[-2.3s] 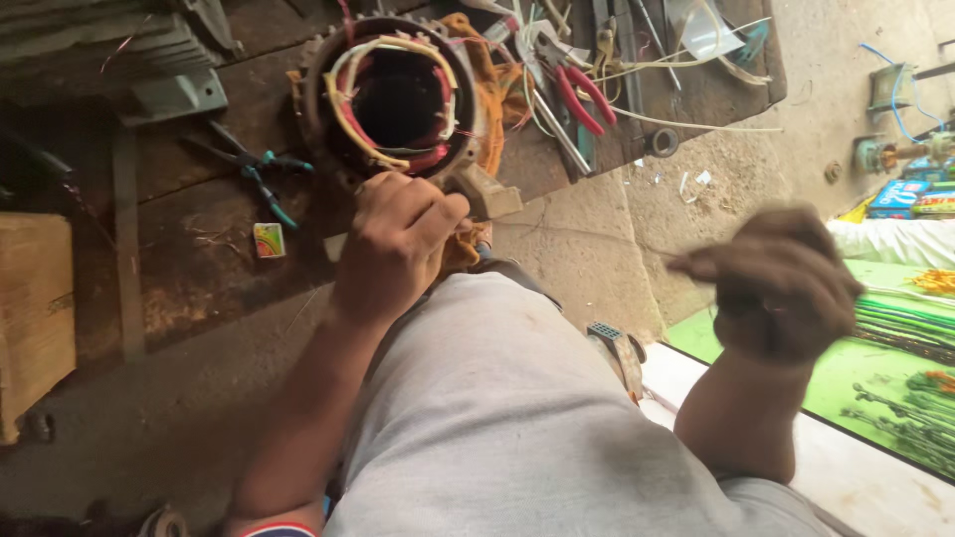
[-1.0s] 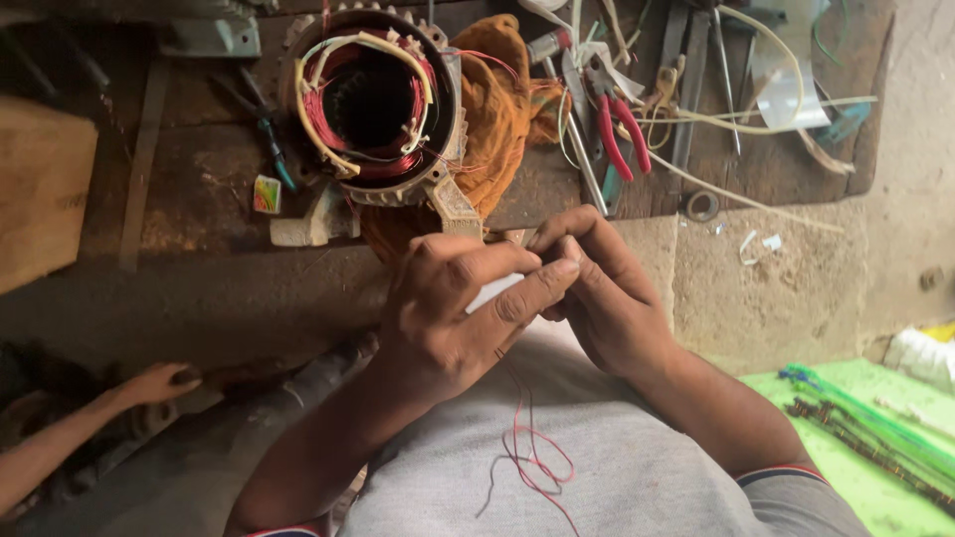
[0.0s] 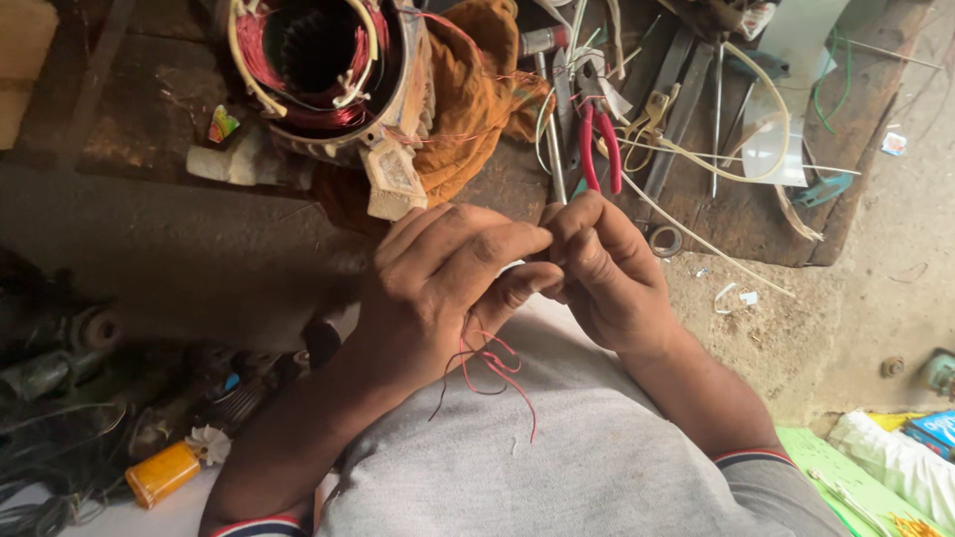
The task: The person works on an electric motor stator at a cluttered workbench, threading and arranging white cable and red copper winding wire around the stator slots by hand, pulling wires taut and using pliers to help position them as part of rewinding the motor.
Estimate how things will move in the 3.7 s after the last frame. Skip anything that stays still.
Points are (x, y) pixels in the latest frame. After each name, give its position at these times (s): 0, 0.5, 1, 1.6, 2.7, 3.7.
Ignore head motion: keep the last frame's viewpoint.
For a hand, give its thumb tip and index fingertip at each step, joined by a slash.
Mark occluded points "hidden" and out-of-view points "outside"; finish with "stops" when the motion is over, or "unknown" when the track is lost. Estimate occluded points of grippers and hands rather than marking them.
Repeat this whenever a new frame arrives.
thin red copper wire offcut: (485, 365) (451, 357) (536, 294) (539, 345) hidden hidden
left hand: (554, 272)/(537, 240) (516, 272)/(495, 252) (527, 240)/(510, 229) (522, 269)/(512, 262) (543, 291)/(523, 282) (555, 375)/(543, 301)
right hand: (591, 242)/(568, 251) (537, 252)/(526, 253) (621, 309)/(594, 270) (617, 358)/(585, 337) (551, 327)/(565, 280) (315, 365)/(276, 269)

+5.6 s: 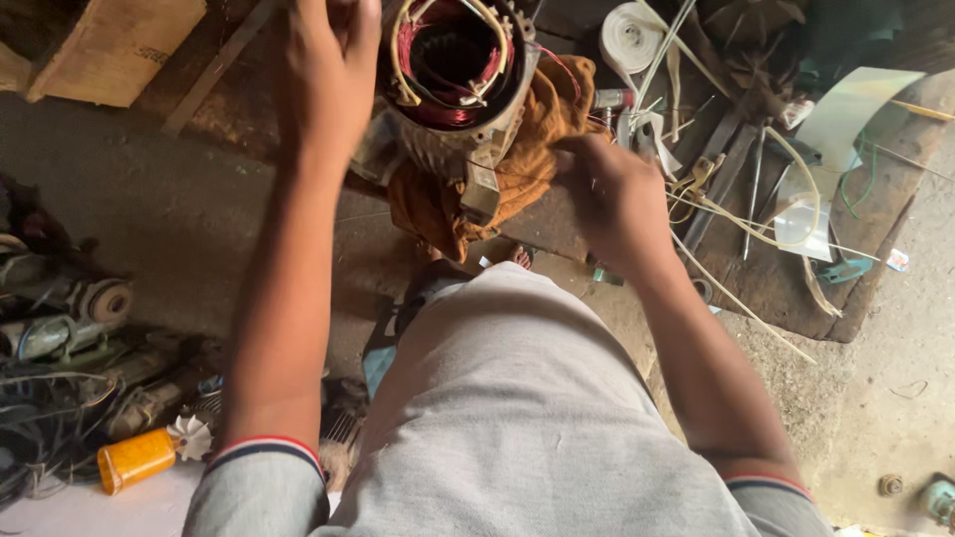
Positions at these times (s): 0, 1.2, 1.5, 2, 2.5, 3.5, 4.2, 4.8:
motor stator with red windings: (454, 72) (454, 72) (454, 72) (454, 72) (454, 72) (461, 110) (480, 97) (507, 133)
left hand: outside (575, 161)/(575, 155) (608, 110)/(580, 120) (615, 179)/(601, 179) (670, 132)/(695, 109) (648, 103)/(642, 109) (654, 69)/(644, 68) (639, 80)/(620, 72)
right hand: (552, 162)/(545, 140) (660, 180)/(660, 168) (649, 131)/(649, 124) (732, 234)/(730, 234) (652, 150)/(662, 120) (767, 260)/(748, 273) (940, 325)/outside (685, 143)/(686, 130)

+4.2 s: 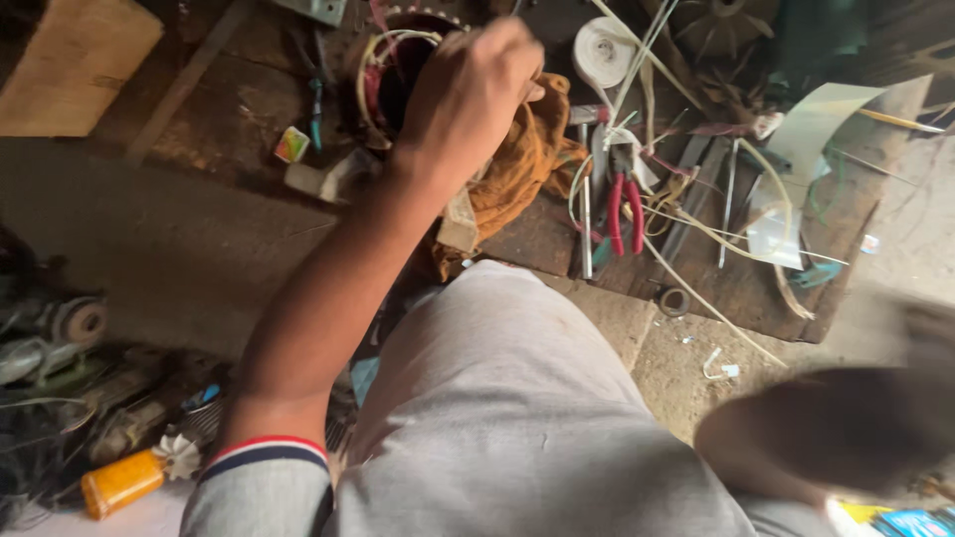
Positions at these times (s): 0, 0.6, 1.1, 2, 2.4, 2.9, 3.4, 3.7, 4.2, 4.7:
motor stator with red windings: (410, 87) (435, 124) (437, 136) (397, 126) stops
long white insulation sleeve: (645, 52) (645, 52) (645, 52) (665, 53) (748, 52) (578, 309) (490, 334) (359, 272) (319, 200) (362, 200)
left hand: (548, 57)/(538, 56) (520, 70)/(502, 61) (518, 98)/(496, 89) (384, 307)/(382, 296) (422, 307)/(418, 296) (421, 294)/(428, 287) (417, 338)/(424, 332) (275, 237)/(281, 220) (233, 155)/(230, 150) (238, 168)/(227, 159)
right hand: (789, 314)/(840, 287) (572, 134)/(571, 120) (574, 147)/(565, 146) (634, 52)/(658, 49) (710, 64)/(715, 60) (653, 295)/(672, 284) (499, 356)/(489, 336) (490, 326)/(479, 304) (465, 269)/(458, 259) (504, 244)/(505, 234)

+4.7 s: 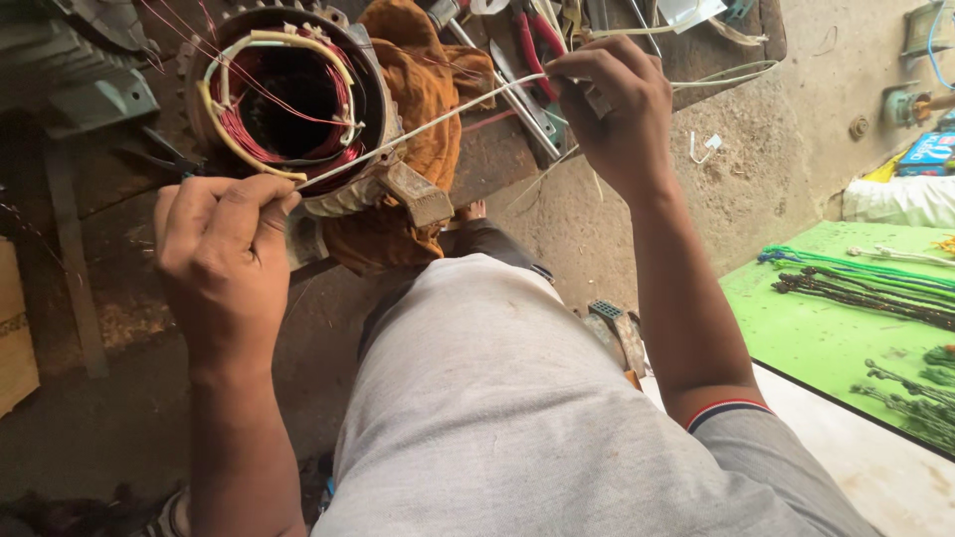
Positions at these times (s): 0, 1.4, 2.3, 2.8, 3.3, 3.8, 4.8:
long white insulation sleeve: (433, 122) outside outside outside outside hidden hidden
brass-handled scissors: hidden outside (652, 45) (637, 73) (662, 38) outside outside
left hand: (294, 191)/(281, 187) outside outside outside outside/(639, 2) (930, 48)/(949, 24) (810, 19)/(802, 33)
right hand: (561, 84)/(560, 70) outside (678, 36)/(667, 63) (675, 93)/(672, 104) (687, 67)/(692, 62) (805, 48)/(770, 48) outside

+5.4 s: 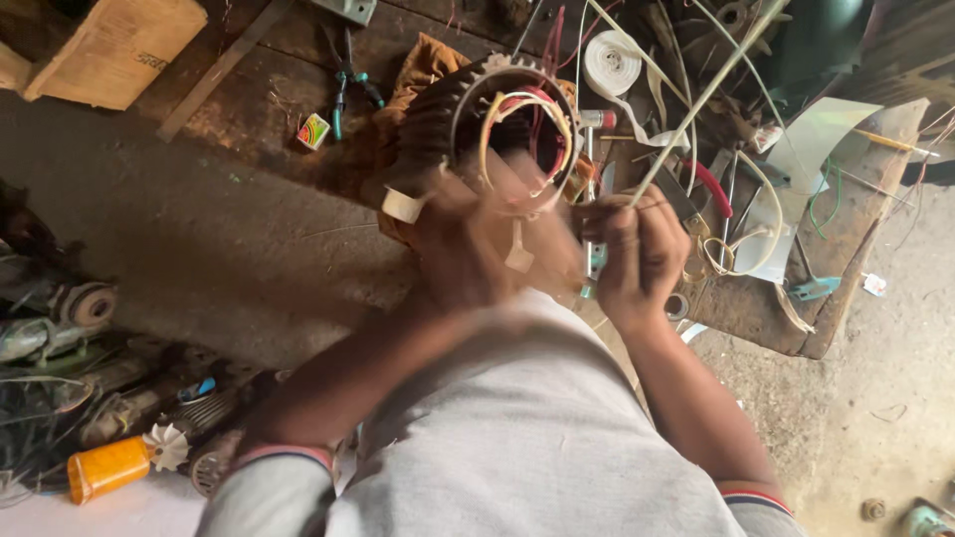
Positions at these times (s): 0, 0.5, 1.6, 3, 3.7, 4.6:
motor stator with red windings: (500, 142) (506, 144) (398, 91) stops
long white insulation sleeve: (709, 92) (745, 113) hidden outside (952, 426) (878, 265)
left hand: (602, 212)/(629, 207) (475, 95)/(468, 58) (519, 222)/(529, 230) (775, 392)/(826, 374) (745, 363)/(760, 339) (592, 224)/(573, 219)
right hand: (595, 230)/(594, 200) (661, 220)/(626, 219) outside/(929, 352) (840, 395)/(877, 398) (757, 361)/(786, 356) (707, 253)/(705, 244)

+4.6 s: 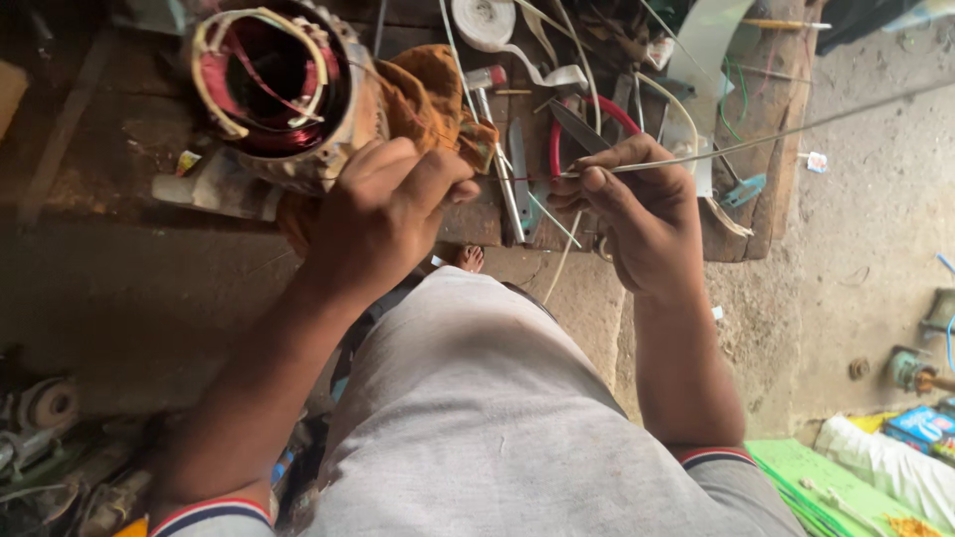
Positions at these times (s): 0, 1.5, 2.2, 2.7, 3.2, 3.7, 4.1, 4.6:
long white insulation sleeve: (746, 145) (555, 145) (786, 237) (358, 211) (384, 241) outside (40, 149) (40, 149)
left hand: (472, 178)/(450, 178) (296, 157)/(275, 143) (292, 216)/(288, 190) (368, 274)/(356, 277) (276, 205)/(272, 200) outside (122, 242)/(118, 251) (441, 234)/(441, 186)
right hand: (593, 176)/(591, 167) (348, 154)/(350, 149) (663, 267)/(682, 234) (709, 335)/(712, 302) (666, 280)/(664, 249) (486, 172)/(483, 159) (442, 117)/(430, 135) (477, 201)/(467, 212)

